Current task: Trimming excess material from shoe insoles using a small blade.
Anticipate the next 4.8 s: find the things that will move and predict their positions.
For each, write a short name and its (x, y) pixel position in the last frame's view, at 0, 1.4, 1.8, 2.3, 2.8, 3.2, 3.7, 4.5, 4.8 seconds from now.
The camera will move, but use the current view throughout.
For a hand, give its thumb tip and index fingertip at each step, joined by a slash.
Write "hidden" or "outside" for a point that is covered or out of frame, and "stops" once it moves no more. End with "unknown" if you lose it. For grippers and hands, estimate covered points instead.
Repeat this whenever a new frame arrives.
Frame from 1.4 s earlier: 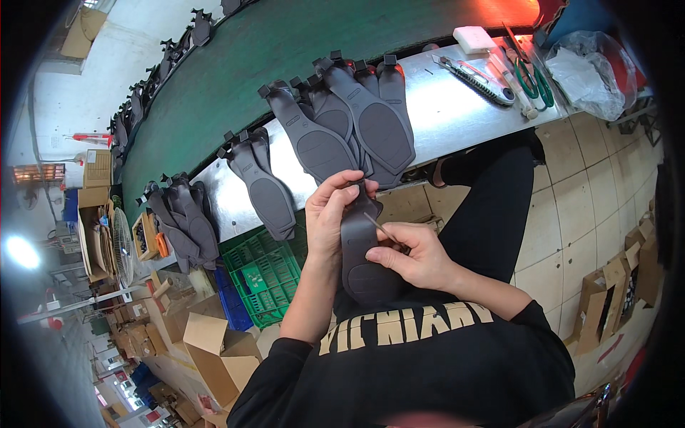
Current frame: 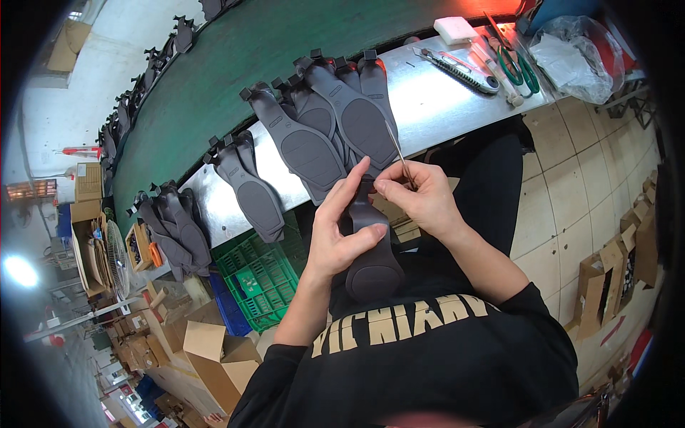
thin metal blade tool: (405, 166) (411, 177) (410, 166) (404, 175) (398, 181) stops
left hand: (380, 232)/(365, 165) (380, 232)/(367, 166) (385, 233)/(372, 164) (384, 229)/(368, 162) (373, 223)/(366, 170) (377, 224)/(369, 171) (374, 227)/(365, 174) (378, 223)/(360, 169) (375, 219)/(358, 164)
right hand: (380, 185)/(378, 187) (387, 190)/(385, 189) (384, 185)/(384, 184) (385, 185)/(386, 189) (376, 184)/(365, 173) (375, 184)/(366, 172) (373, 186)/(367, 174) (371, 186)/(359, 175) (369, 185)/(359, 172)

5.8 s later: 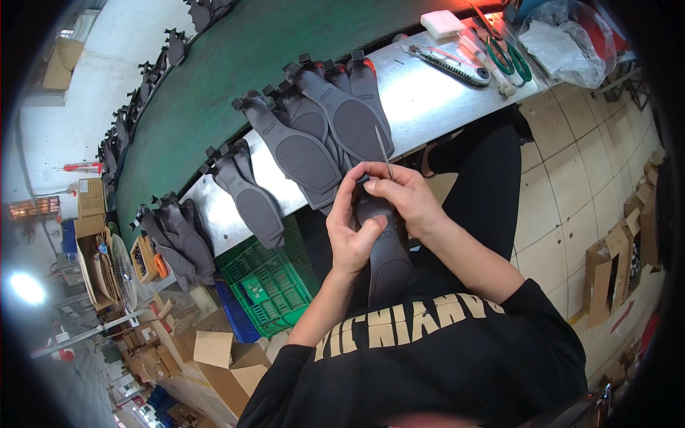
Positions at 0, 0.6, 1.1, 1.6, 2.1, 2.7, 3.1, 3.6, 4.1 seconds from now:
dark gray heeled shoe sole: (385, 242) (378, 239) (394, 230) (365, 264) (323, 257) (344, 242) (375, 203) (345, 210) (364, 222)
thin metal blade tool: (391, 177) (401, 176) hidden hidden hidden (388, 259) (431, 214) (409, 198) (379, 206)
left hand: (377, 220)/(359, 167) (371, 215)/(359, 159) (376, 218)/(348, 167) (328, 265)/(301, 235) (269, 209)/(259, 204) (320, 177)/(315, 170) (333, 172)/(350, 129) (378, 223)/(351, 175) (388, 240)/(367, 197)
right hand: (369, 182)/(357, 168) (376, 179)/(366, 169) (380, 172)/(365, 157) (345, 180)/(321, 181) (353, 270)/(346, 258) (376, 276)/(367, 257) (390, 234)/(390, 235) (413, 205)/(404, 192) (395, 211)/(371, 183)

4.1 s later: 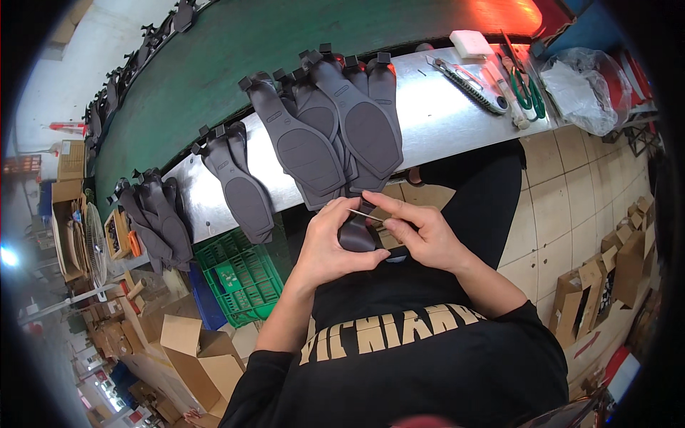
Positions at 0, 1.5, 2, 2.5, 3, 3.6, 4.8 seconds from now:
dark gray heeled shoe sole: (358, 233) (370, 284) (385, 306) (347, 283) (362, 256) (359, 253) (303, 259)
thin metal blade tool: (375, 218) hidden hidden (392, 257) (383, 246) (384, 241) (348, 253)
left hand: (380, 254)/(363, 208) (386, 306)/(357, 272) (400, 325)/(383, 283) (374, 295)/(354, 246) (384, 268)/(374, 248) (385, 269)/(374, 250) (274, 222)/(272, 199)
right hand: (390, 226)/(370, 195) (352, 223)/(327, 214) (396, 241)/(372, 217) (405, 270)/(388, 239) (389, 254)/(370, 219) (392, 252)/(373, 224) (339, 270)/(328, 259)

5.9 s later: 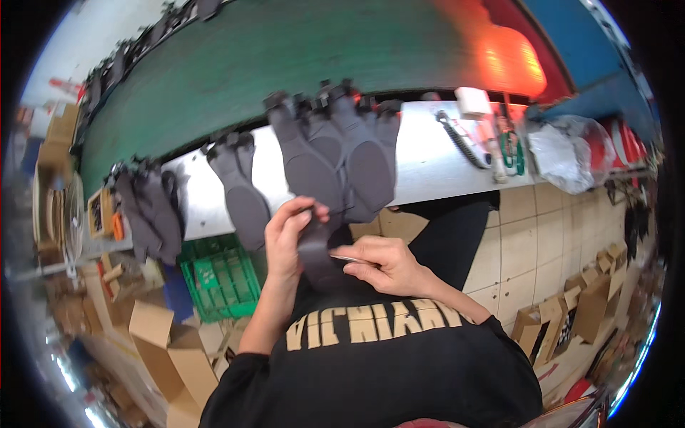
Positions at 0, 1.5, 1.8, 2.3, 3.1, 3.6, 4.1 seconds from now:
dark gray heeled shoe sole: (319, 255) (282, 315) (266, 293) (335, 258) (363, 266) (358, 279) (322, 272)
thin metal blade tool: (351, 259) (198, 191) (204, 185) (356, 247) (389, 251) (461, 188) (440, 195)
black and silver utility knife: (463, 140) (200, 196) stops
left hand: (307, 216)/(314, 202) (263, 294)/(262, 267) (285, 311)/(249, 248) (355, 270)/(349, 227) (383, 290)/(381, 240) (356, 249)/(362, 209) (315, 234)/(323, 209)
right hand: (358, 258)/(352, 242) (200, 201)/(195, 174) (213, 200)/(203, 176) (370, 256)/(351, 218) (398, 262)/(383, 230) (452, 160)/(445, 140) (435, 154)/(425, 150)

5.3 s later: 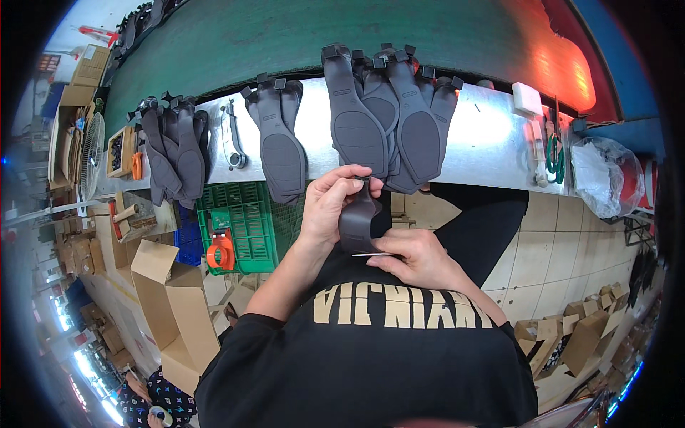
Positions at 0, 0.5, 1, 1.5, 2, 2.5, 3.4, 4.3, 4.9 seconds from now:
dark gray heeled shoe sole: (356, 223) (361, 222) (367, 227) (365, 225) (374, 231) (371, 233) (368, 224) (326, 231) (350, 208)
thin metal blade tool: (375, 255) (379, 253) (390, 248) (390, 250) hidden hidden hidden hidden hidden
left hand: (358, 183)/(370, 169) (368, 186)/(376, 161) (367, 179)/(377, 169) (363, 181)/(372, 167) (374, 182)/(383, 174) (371, 186)/(372, 178) (97, 196)/(86, 192) (122, 215)/(122, 200) (324, 206)/(339, 200)
right hand: (374, 264)/(372, 247) (377, 265)/(375, 249) (383, 261)/(384, 251) (382, 259)/(386, 250) (388, 261)/(398, 254) (387, 266)/(391, 256) (379, 266)/(373, 260) (345, 272)/(337, 267) (368, 251)/(371, 242)

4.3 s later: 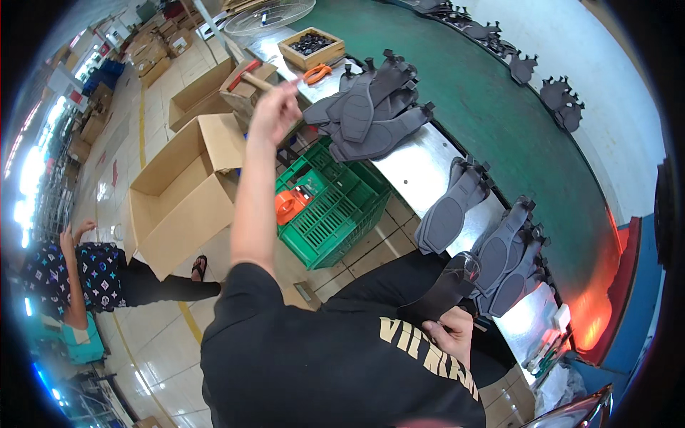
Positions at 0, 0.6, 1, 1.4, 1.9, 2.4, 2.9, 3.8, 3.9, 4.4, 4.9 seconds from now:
dark gray heeled shoe sole: (444, 293) (466, 294) (465, 306) (476, 301) (488, 313) (474, 302) (406, 282) (414, 296) stops
left hand: (293, 89)/(301, 80) (468, 281)/(472, 285) (464, 296)/(455, 301) (458, 293)/(456, 296) (488, 302)/(485, 305) (483, 290)/(505, 268) (420, 265)/(424, 244) (428, 273)/(430, 259) (427, 271)/(431, 257) (419, 265)/(432, 251) (420, 262)/(432, 249)
right hand: (427, 327)/(427, 320) (441, 325)/(447, 321) (456, 329)/(459, 320) (482, 317)/(476, 324) (481, 323)/(478, 321) (473, 311)/(472, 315) (421, 280)/(428, 290) (431, 298)/(436, 303) (431, 295)/(436, 302) (428, 288)/(432, 294) (428, 287)/(433, 293)

